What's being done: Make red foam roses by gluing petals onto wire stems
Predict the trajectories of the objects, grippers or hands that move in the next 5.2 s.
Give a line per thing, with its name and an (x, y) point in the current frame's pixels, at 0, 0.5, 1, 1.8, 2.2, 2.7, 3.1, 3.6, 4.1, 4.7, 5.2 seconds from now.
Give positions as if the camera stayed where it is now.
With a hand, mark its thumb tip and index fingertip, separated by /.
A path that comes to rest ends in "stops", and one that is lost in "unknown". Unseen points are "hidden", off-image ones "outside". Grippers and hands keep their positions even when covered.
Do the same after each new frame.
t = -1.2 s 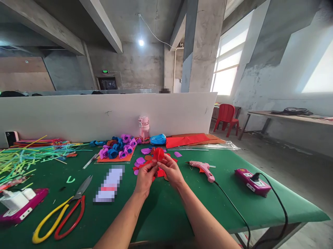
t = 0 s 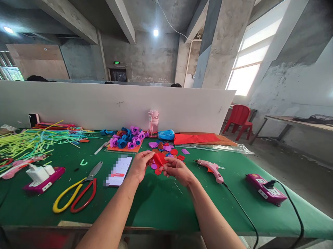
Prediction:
red foam rose bud on wire stem: (159, 160) (160, 159) (160, 158) (163, 154) (163, 154) (164, 153) (164, 153) (163, 153) (162, 155) stops
left hand: (156, 153)/(156, 155) (156, 153)/(156, 154) (157, 152)/(157, 153) (164, 157)/(164, 158) (164, 157)/(163, 153) (165, 158)/(163, 153) (165, 158)/(164, 157) stops
right hand: (164, 168)/(162, 161) (163, 167)/(161, 161) (164, 166)/(162, 161) (167, 163)/(164, 156) (167, 162)/(164, 153) (167, 162)/(165, 151) (166, 162)/(165, 152) (165, 162)/(166, 157) (163, 163)/(165, 158) (166, 160)/(166, 159) (165, 160)/(166, 159)

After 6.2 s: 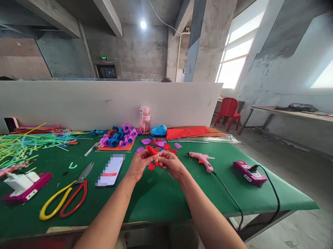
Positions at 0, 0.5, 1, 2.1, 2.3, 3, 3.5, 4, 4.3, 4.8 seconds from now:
red foam rose bud on wire stem: (151, 151) (151, 152) (157, 149) (159, 146) (161, 146) (148, 142) (142, 146) (142, 148) (141, 151) (146, 145)
left hand: (157, 156)/(156, 154) (157, 158)/(154, 157) (158, 156)/(158, 156) (162, 154)/(159, 155) (163, 154)/(160, 157) (152, 151)/(150, 152) (146, 155)/(145, 156) (145, 156)/(143, 157) (144, 159)/(142, 160) (151, 156)/(148, 155)
right hand: (157, 158)/(157, 158) (158, 161)/(156, 160) (158, 157)/(158, 156) (160, 153)/(158, 151) (159, 153)/(158, 151) (159, 155)/(155, 152) (161, 154)/(159, 156) (160, 150)/(157, 154) (158, 154)/(155, 160) (166, 154)/(162, 159)

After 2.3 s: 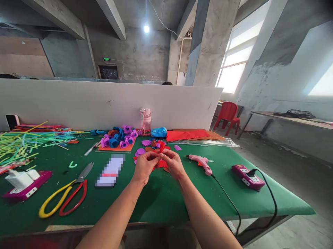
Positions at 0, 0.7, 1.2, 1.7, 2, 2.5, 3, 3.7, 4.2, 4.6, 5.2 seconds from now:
red foam rose bud on wire stem: (161, 147) (149, 143) (144, 146) (143, 149) (142, 152) (147, 146) (146, 174) (160, 175) (165, 178) stops
left hand: (164, 155)/(160, 158) (153, 152)/(151, 153) (147, 156)/(145, 157) (146, 157)/(144, 158) (145, 160)/(143, 161) (151, 157)/(148, 156) (151, 188)/(147, 185) (166, 189)/(160, 185) (171, 194)/(165, 190) (172, 195)/(163, 192) (169, 192)/(162, 189)
right hand: (160, 154)/(159, 153) (159, 156)/(156, 153) (161, 156)/(159, 157) (160, 151)/(157, 155) (158, 155)/(155, 161) (166, 156)/(162, 160) (167, 184)/(163, 183) (164, 182)/(160, 181) (169, 186)/(165, 186) (167, 187)/(162, 184) (171, 182)/(167, 181)

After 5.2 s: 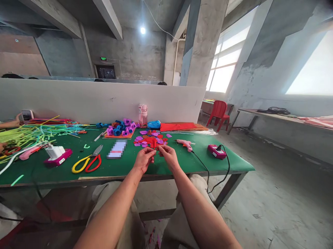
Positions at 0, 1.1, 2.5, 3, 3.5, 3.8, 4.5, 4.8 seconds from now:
red foam rose bud on wire stem: (154, 144) (150, 144) (146, 143) stops
pink hot glue gun: (186, 144) hidden (165, 142) stops
left hand: (157, 151)/(154, 152) (155, 150)/(151, 151) (151, 148)/(149, 149) (150, 147)/(147, 147) (150, 148)/(147, 148) (150, 147)/(147, 148) stops

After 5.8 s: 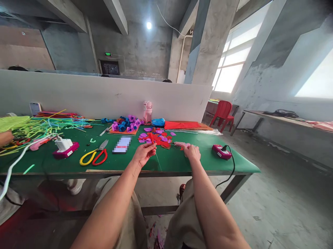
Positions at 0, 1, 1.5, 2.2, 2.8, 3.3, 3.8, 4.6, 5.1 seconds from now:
red foam rose bud on wire stem: (152, 138) (156, 139) (156, 139) (159, 141) (161, 143) (159, 141) stops
left hand: (156, 145)/(156, 144) (160, 146)/(158, 145) (159, 146)/(157, 145) (162, 149)/(160, 149) (164, 153)/(163, 153) (163, 150)/(160, 150) (163, 150)/(160, 150) (163, 149)/(160, 149) (161, 149)/(159, 148)
right hand: (184, 145)/(189, 147) (159, 148)/(158, 144) (160, 148)/(157, 144) (164, 145)/(163, 150) (165, 148)/(164, 150) (168, 144)/(168, 148) (165, 146)/(163, 147) (166, 145)/(162, 144) (162, 148)/(157, 144)

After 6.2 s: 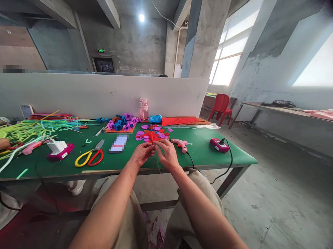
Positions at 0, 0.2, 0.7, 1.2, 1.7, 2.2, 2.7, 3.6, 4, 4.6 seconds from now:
right hand: (157, 147)/(152, 142) (155, 149)/(150, 143) (161, 142)/(154, 141) (160, 144)/(153, 143) (159, 145)/(152, 142) (162, 141)/(157, 143) (165, 139)/(164, 143) stops

